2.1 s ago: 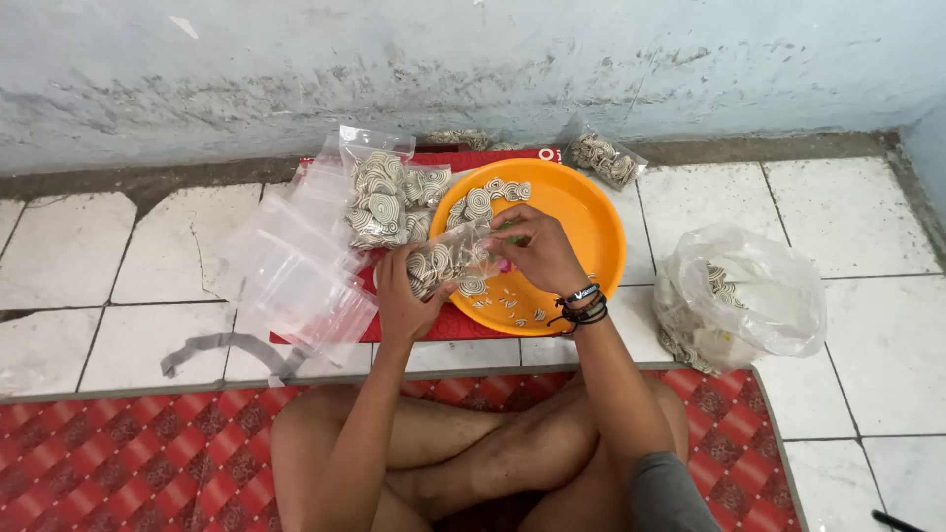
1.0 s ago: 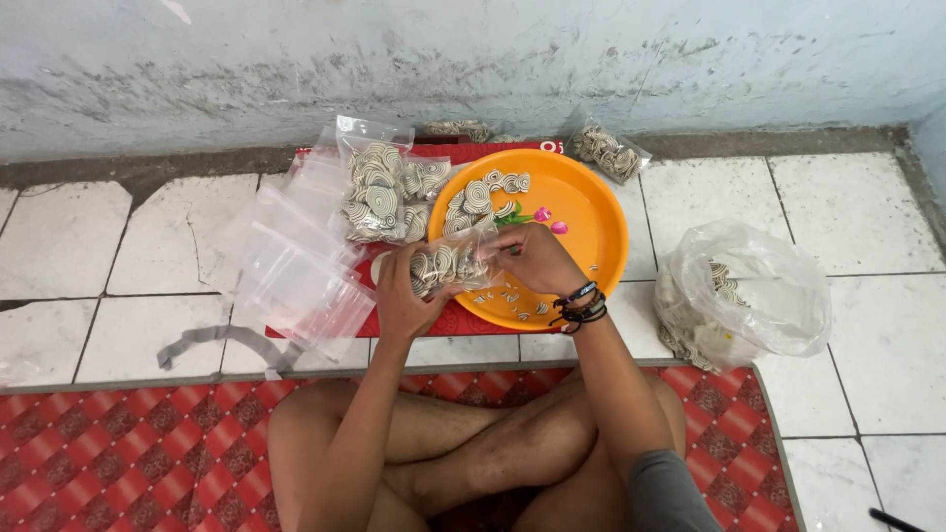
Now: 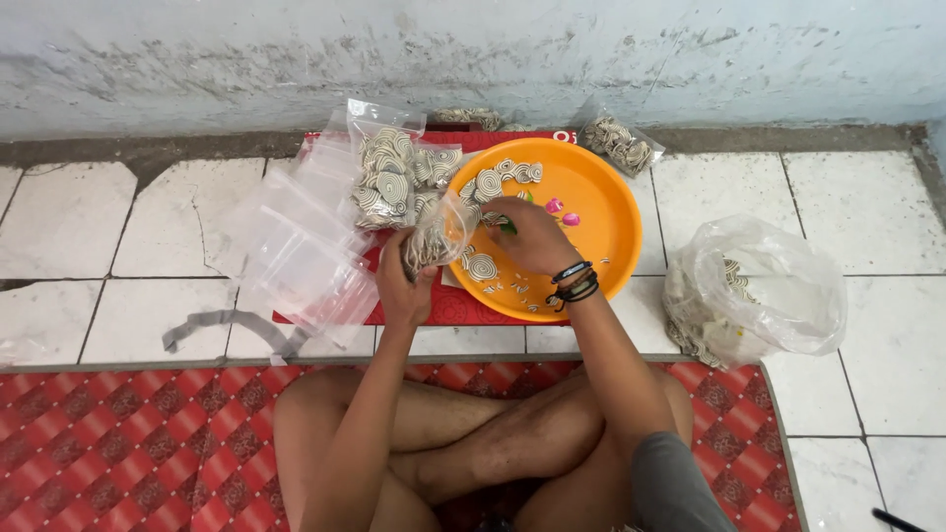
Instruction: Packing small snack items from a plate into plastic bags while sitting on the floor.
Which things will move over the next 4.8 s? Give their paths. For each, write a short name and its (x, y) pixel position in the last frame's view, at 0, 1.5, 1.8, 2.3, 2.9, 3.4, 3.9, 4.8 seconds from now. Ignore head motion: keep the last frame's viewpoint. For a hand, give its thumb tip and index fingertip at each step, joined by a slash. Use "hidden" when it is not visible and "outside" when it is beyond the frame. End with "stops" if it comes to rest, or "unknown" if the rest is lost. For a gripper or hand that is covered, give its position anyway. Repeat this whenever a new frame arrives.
striped spiral snack pieces: (495, 219) (479, 257) (516, 247) (499, 270) (508, 239) (489, 266) (476, 268) (484, 260)
right hand: (489, 233)/(483, 213) (490, 267)/(473, 240) (516, 261)/(515, 241) (495, 300)/(490, 269) (515, 250)/(509, 232) (496, 270)/(492, 261) (485, 280)/(477, 263) (494, 262)/(485, 253)

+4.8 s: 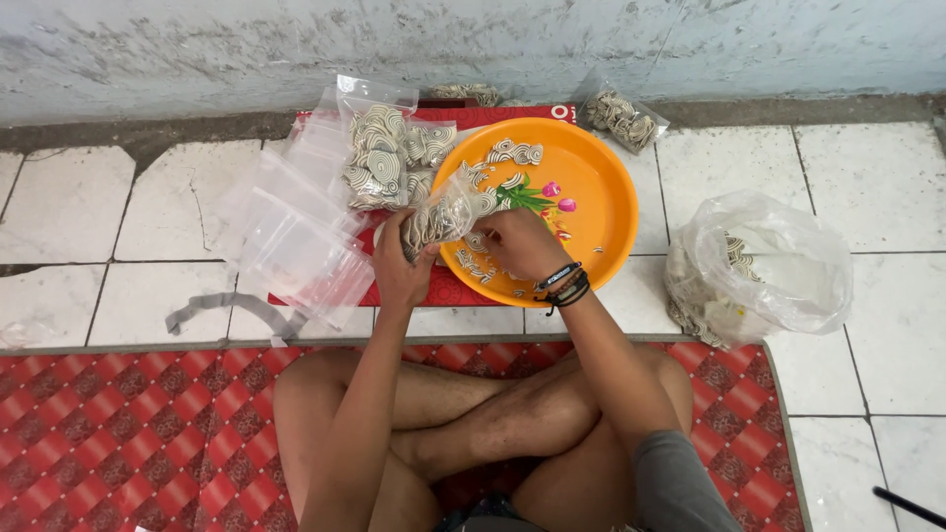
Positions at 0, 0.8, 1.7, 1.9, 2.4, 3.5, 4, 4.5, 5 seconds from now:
striped spiral snack pieces: (477, 239) (492, 237) (493, 259) (482, 252) (468, 250) (519, 272) (508, 257) hidden hidden
right hand: (488, 241)/(478, 232) (494, 245)/(485, 233) (497, 275)/(483, 250) (492, 267)/(480, 246) (478, 245)/(476, 245) (528, 273)/(530, 273) (512, 257)/(516, 250) (485, 246)/(490, 243) (474, 242)/(477, 240)

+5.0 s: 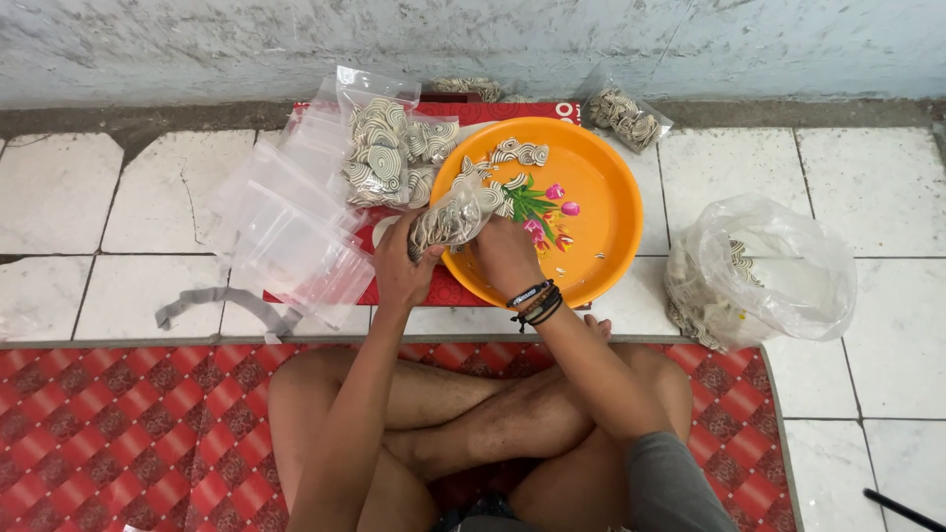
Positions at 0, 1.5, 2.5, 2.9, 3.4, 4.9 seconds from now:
clear zip bag of spiral snacks: (449, 219) (443, 219) (424, 208) (400, 224) (427, 214) (449, 229)
left hand: (447, 249)/(424, 210) (446, 248)/(421, 211) (418, 242)/(411, 206) (385, 241)/(407, 258) (421, 246)/(422, 222) (459, 259)/(427, 204)
right hand: (475, 240)/(477, 238) (514, 214)/(507, 195) (501, 200)/(498, 178) (496, 250)/(483, 221) (504, 213)/(503, 201) (485, 226)/(481, 223)

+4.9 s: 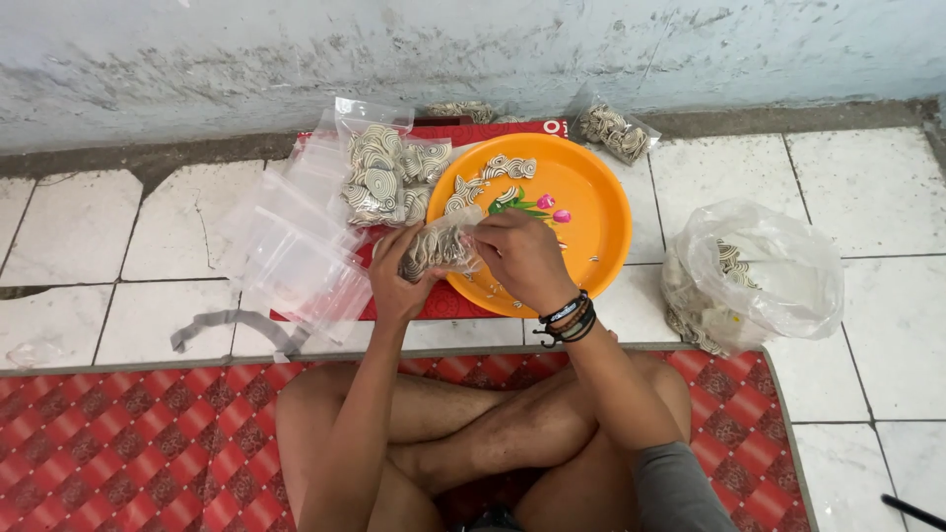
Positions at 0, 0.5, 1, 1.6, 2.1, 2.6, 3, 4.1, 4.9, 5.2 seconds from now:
clear zip bag of spiral snacks: (442, 245) (440, 246) (443, 249) (445, 262) (445, 259) (442, 273) (438, 287) (429, 308) (433, 302) (438, 302)
left hand: (453, 274)/(422, 223) (459, 270)/(420, 222) (449, 258)/(398, 199) (470, 242)/(457, 211) (450, 229)/(443, 230) (453, 234)/(440, 243) (450, 232)/(434, 246) (470, 255)/(457, 252) (470, 255)/(457, 252) (477, 261)/(464, 259)
right hand: (476, 240)/(472, 238) (485, 240)/(473, 250) (470, 226)/(460, 223) (477, 231)/(464, 227) (487, 242)/(485, 214) (491, 263)/(482, 229) (484, 269)/(478, 244) (467, 271)/(483, 245) (476, 278)/(484, 241) (483, 284)/(482, 251)

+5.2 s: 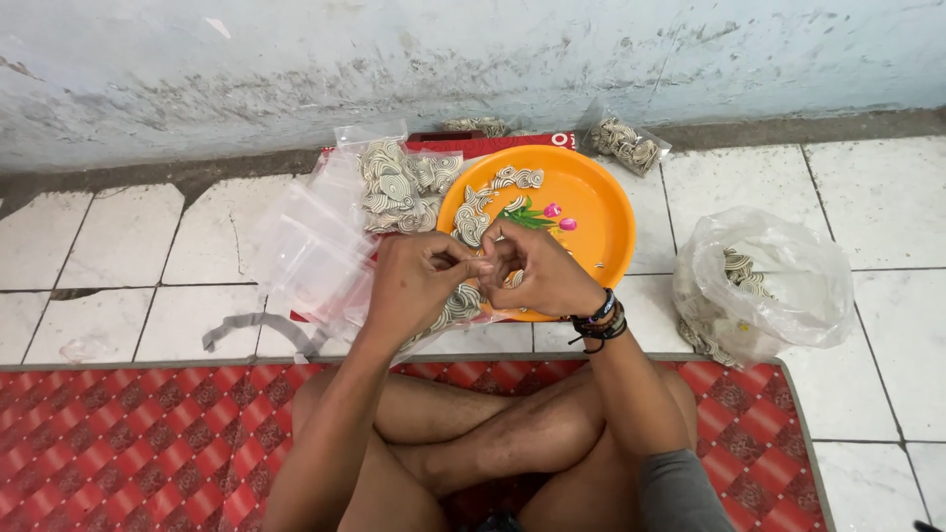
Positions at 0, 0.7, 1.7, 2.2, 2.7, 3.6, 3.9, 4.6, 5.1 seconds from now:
clear zip bag of spiral snacks: (446, 307) (448, 308) (439, 310) (433, 315) (427, 325) (473, 374) (499, 369) (448, 124) (494, 148)
left hand: (483, 268)/(471, 266) (486, 269)/(472, 266) (481, 258)/(464, 259) (474, 257)/(456, 258) (467, 254)/(450, 266) (438, 330)/(436, 325) (453, 343)/(448, 340) (405, 115)/(406, 105) (451, 142)/(449, 132)
right hand: (491, 292)/(490, 260) (493, 300)/(485, 275) (484, 291)/(496, 294) (488, 300)/(496, 307) (491, 301)/(495, 303) (471, 307)/(489, 320) (460, 320)/(479, 328) (590, 195)/(589, 189) (615, 182)/(615, 178)

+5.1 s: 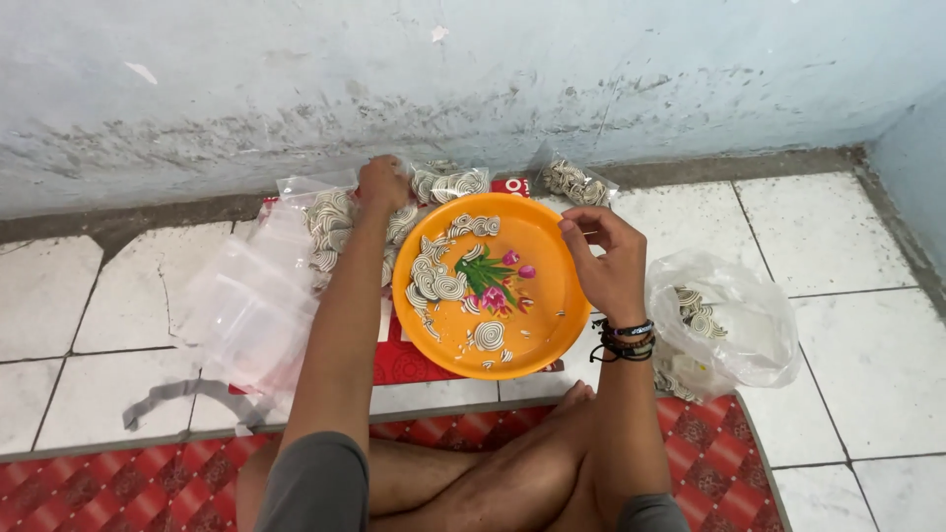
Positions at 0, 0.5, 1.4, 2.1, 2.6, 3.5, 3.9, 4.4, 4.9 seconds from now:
empty clear zip bag: hidden (246, 343) (296, 347) (387, 313) (401, 308) (426, 283) (421, 287) (410, 291) (403, 296)
left hand: (401, 176)/(399, 167) (418, 181)/(406, 150) (293, 360)/(299, 348) (443, 362)/(366, 277) (441, 335)/(393, 268) (363, 320)/(335, 289) (363, 338)/(333, 316) (342, 339)/(326, 326) (338, 338)/(338, 325)
right hand: (565, 223)/(564, 219) (565, 216)/(566, 211) (440, 301)/(433, 290) (403, 321)/(399, 308) (432, 298)/(429, 278) (477, 294)/(471, 269) (479, 290)/(474, 260) (464, 299)/(457, 271) (457, 299)/(450, 276)

